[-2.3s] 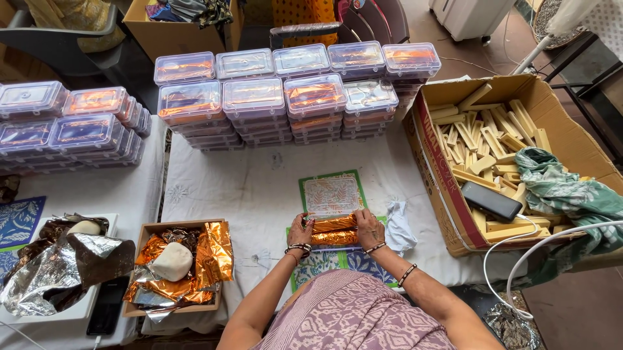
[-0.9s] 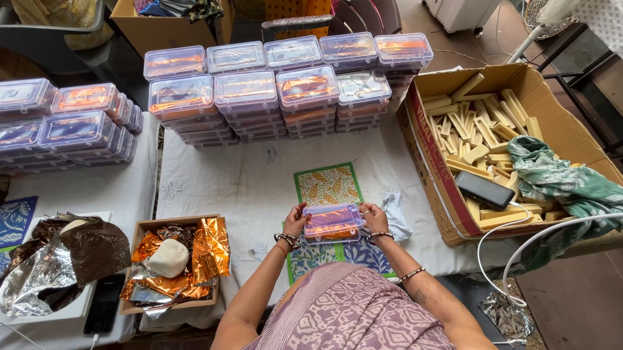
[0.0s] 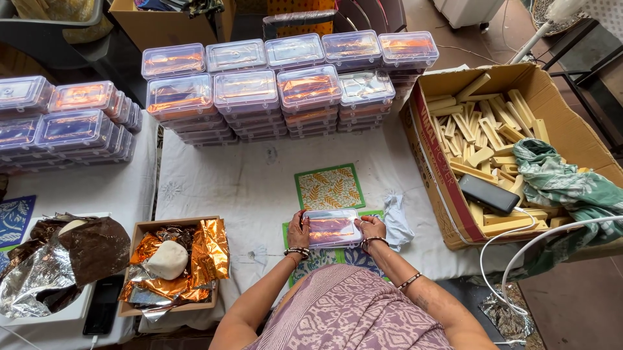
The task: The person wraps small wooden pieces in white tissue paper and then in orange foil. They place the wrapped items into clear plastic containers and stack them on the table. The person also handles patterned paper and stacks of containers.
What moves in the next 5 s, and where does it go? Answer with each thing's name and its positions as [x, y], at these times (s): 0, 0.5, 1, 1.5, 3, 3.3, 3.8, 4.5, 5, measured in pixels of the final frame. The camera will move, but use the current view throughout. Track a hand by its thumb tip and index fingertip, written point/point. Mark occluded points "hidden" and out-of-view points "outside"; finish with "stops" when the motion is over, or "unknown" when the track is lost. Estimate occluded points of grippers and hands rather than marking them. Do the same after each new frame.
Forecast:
clear plastic container with orange foil packets: [333, 227] [332, 228] [333, 224] [335, 225] [339, 205] stops
left hand: [307, 216]/[303, 209] [310, 217]/[305, 210] [313, 215]/[306, 207] [311, 216]/[306, 219] [290, 197]/[299, 176] [290, 216]/[301, 179] [285, 206]/[297, 182] [303, 202]/[301, 181] [300, 198]/[306, 184]
right hand: [356, 219]/[361, 217] [356, 223]/[359, 222] [357, 220]/[356, 223] [362, 214]/[359, 219] [383, 192]/[374, 172] [386, 196]/[377, 173] [387, 192]/[376, 178] [380, 193]/[369, 175] [382, 200]/[372, 180]

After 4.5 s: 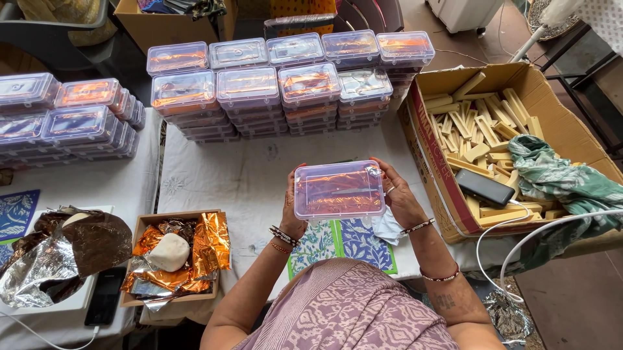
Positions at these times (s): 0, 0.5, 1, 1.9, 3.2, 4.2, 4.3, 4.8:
clear plastic container with orange foil packets: [339, 190] [343, 192] [342, 189] [346, 185] [387, 84] [340, 173] [339, 172] [346, 164]
left hand: [307, 186]/[305, 166] [304, 182]/[310, 170] [310, 182]/[307, 165] [294, 173]/[306, 158] [324, 251]/[317, 224] [317, 177]/[308, 162] [316, 175]/[303, 159] [317, 166]/[307, 139]
right hand: [382, 176]/[371, 160] [384, 183]/[374, 166] [389, 173]/[373, 162] [377, 184]/[374, 167] [415, 82]/[415, 80] [373, 172]/[368, 166] [376, 172]/[370, 166] [366, 198]/[373, 169]

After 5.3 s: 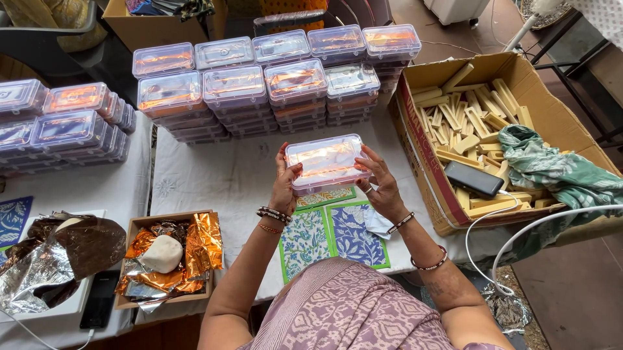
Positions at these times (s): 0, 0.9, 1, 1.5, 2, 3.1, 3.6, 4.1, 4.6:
clear plastic container with orange foil packets: [327, 162] [328, 166] [330, 167] [334, 173] [379, 92] [360, 74] stops
left hand: [298, 167]/[287, 143] [302, 175]/[285, 147] [308, 177]/[283, 147] [300, 175]/[295, 166] [309, 246]/[300, 213] [312, 244]/[303, 211] [312, 245]/[303, 212] [310, 246]/[301, 212] [317, 245]/[301, 212]
right hand: [356, 182]/[355, 159] [358, 175]/[359, 151] [358, 173]/[357, 154] [361, 174]/[360, 162] [404, 94]/[405, 89] [381, 73]/[396, 71] [387, 144]/[387, 141] [483, 145]/[486, 144] [491, 147]/[493, 146]

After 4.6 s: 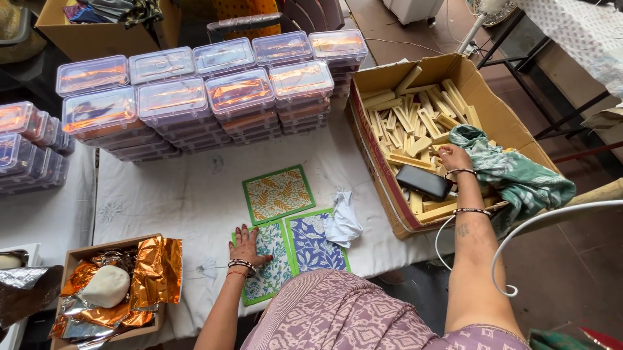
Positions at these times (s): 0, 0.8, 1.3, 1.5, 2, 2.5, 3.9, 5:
pale wooden piece: hidden hidden hidden [389, 136] [406, 123] [317, 207] [282, 240] [285, 230]
pale wooden piece: hidden hidden hidden hidden [434, 111] [319, 214] hidden hidden
white wiping cloth: [342, 220] [342, 220] [342, 220] [342, 220] [342, 220] [342, 220] [288, 224] [307, 204]
right hand: [438, 150]/[440, 149] [392, 158]/[389, 139] [387, 150]/[394, 139] [387, 145]/[391, 133] [414, 96]/[419, 85] [314, 191]/[314, 182] [280, 220]/[280, 220] [300, 190]/[302, 195]

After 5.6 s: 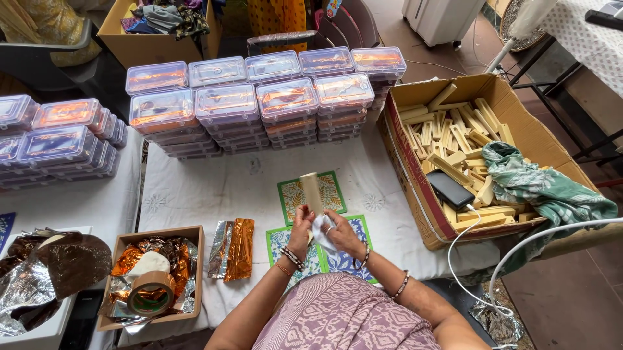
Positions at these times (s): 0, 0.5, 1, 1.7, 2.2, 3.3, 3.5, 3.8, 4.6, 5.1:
pale wooden piece: [312, 197] [312, 235] [305, 227] [296, 214] [289, 230] [331, 229] [334, 231] [330, 241] stops
pale wooden piece: hidden [302, 240] [302, 240] [302, 240] [302, 240] [302, 240] [302, 240] [315, 217] [305, 232] [359, 209]
white wiping cloth: [323, 231] [346, 215] [311, 226] [332, 221] [340, 216] [378, 212] [377, 216] [377, 217] [375, 220] [320, 222]
left hand: [311, 210]/[313, 205] [314, 231]/[314, 221] [299, 209]/[323, 210] [315, 211]/[314, 200] [304, 220]/[298, 213] [331, 240]/[326, 244] [330, 244]/[324, 242] [312, 243]/[308, 232] [295, 246]/[289, 234] [311, 215]/[327, 226]
right hand: [319, 223]/[317, 215] [342, 203]/[342, 205] [309, 227]/[310, 217] [336, 206]/[321, 205] [337, 213]/[333, 210] [378, 213]/[388, 212] [372, 234]/[377, 219] [371, 235]/[375, 220] [381, 232]/[378, 220] [319, 229]/[323, 218]

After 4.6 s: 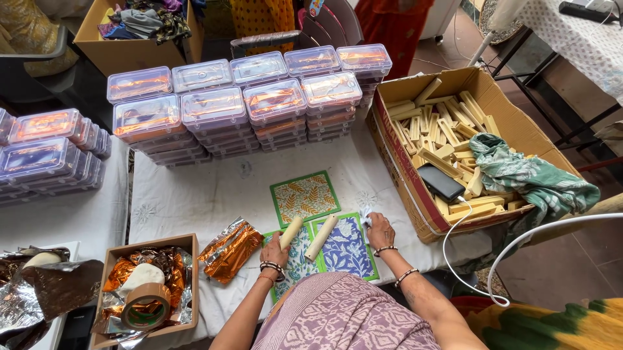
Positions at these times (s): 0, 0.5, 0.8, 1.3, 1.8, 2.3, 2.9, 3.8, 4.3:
pale wooden piece: [290, 233] [324, 213] [331, 226] [308, 200] [313, 228] [328, 208] [314, 229] [319, 236] [323, 233]
white wiping cloth: [366, 216] [310, 221] [340, 199] [321, 232] [340, 216] [310, 222] [369, 210] stops
left hand: [287, 247]/[281, 235] [301, 214]/[318, 225] [325, 232]/[328, 229] [314, 219]/[307, 202] [308, 230]/[308, 227] [301, 216]/[320, 220] [320, 244]/[309, 240] [314, 254]/[309, 243] [315, 252]/[309, 240]
right hand: [373, 227]/[369, 215] [310, 228]/[313, 217] [343, 196]/[345, 198] [313, 235]/[313, 213] [338, 213]/[336, 210] [308, 230]/[316, 221] [367, 224]/[373, 214] stops

